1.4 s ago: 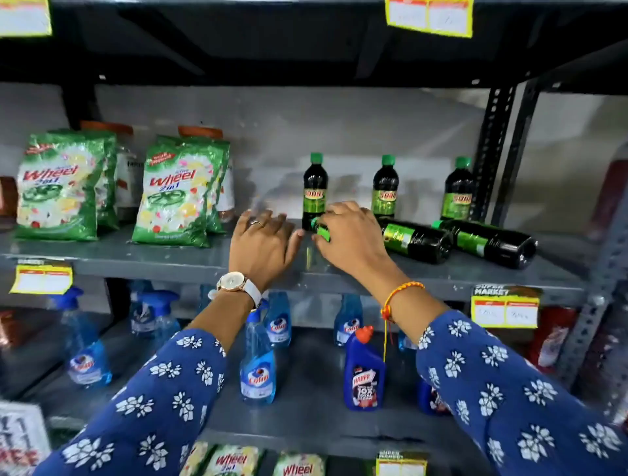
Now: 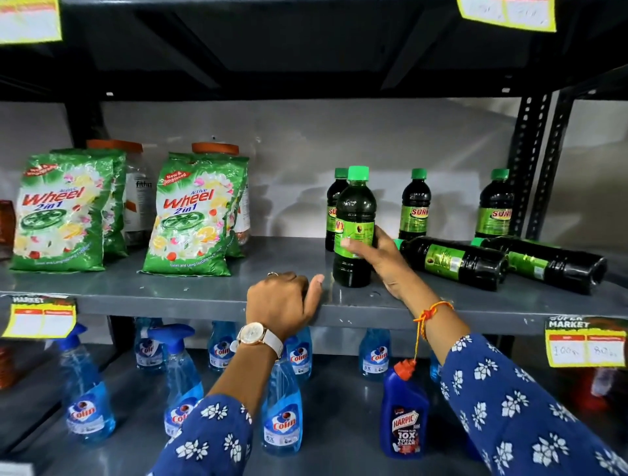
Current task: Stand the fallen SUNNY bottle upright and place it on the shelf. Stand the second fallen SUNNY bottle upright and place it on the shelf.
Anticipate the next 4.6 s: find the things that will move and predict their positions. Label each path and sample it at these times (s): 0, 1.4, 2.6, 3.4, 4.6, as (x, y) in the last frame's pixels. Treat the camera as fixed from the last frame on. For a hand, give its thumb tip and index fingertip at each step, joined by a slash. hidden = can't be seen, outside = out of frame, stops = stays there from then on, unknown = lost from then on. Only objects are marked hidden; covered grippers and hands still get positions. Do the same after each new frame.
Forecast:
dark SUNNY bottle with green cap: (451, 261) (451, 261) (444, 259) (452, 230) (451, 231)
left hand: (318, 274)/(296, 304) (313, 273)/(294, 305) (449, 279)/(424, 306) (440, 277)/(419, 307) (439, 277)/(418, 309)
right hand: (338, 245)/(347, 229) (339, 267)/(349, 250) (432, 272)/(457, 240) (453, 231)/(451, 229) (441, 252)/(459, 240)

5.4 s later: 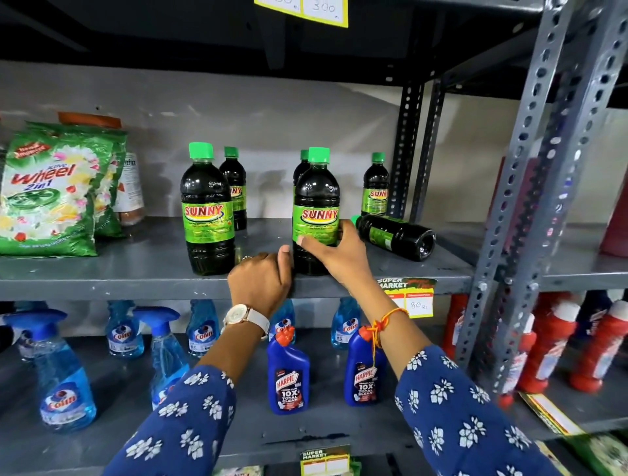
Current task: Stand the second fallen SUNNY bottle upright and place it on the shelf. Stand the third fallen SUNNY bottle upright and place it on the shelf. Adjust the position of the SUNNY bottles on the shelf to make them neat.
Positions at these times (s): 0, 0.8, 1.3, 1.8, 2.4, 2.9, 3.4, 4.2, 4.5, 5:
dark SUNNY bottle with green cap: (394, 236) (393, 232) (404, 206) (406, 211) (401, 210) (397, 210) (397, 210) (407, 216) stops
left hand: (281, 246)/(274, 278) (385, 249)/(368, 276) (381, 253)/(370, 278) (383, 257)/(371, 278) (383, 257)/(373, 277) (383, 256)/(373, 277) (384, 256)/(373, 279) (382, 256)/(370, 281) (383, 255)/(371, 281) (380, 264)/(379, 259)
right hand: (300, 239)/(322, 225) (376, 240)/(393, 219) (397, 207)/(401, 203) (386, 228)/(412, 214) (392, 233)/(399, 218) (386, 235)/(406, 219) (387, 236)/(406, 218) (398, 247)/(415, 227) (398, 248)/(414, 227) (412, 229)/(446, 209)

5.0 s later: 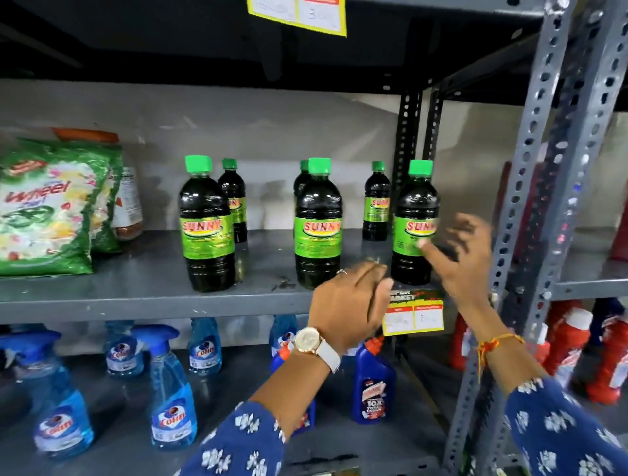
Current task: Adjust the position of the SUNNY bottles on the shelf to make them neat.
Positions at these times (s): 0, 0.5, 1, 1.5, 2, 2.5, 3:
left hand: (386, 276)/(383, 270) (240, 257)/(164, 233) (239, 266)/(190, 253) (244, 266)/(176, 247) (347, 260)/(281, 233) (344, 263)/(294, 251) (349, 263)/(294, 250)
right hand: (417, 239)/(451, 217) (287, 265)/(329, 230) (289, 265)/(329, 238) (282, 266)/(333, 230) (402, 248)/(441, 223) (396, 268)/(416, 237) (396, 270)/(415, 243)

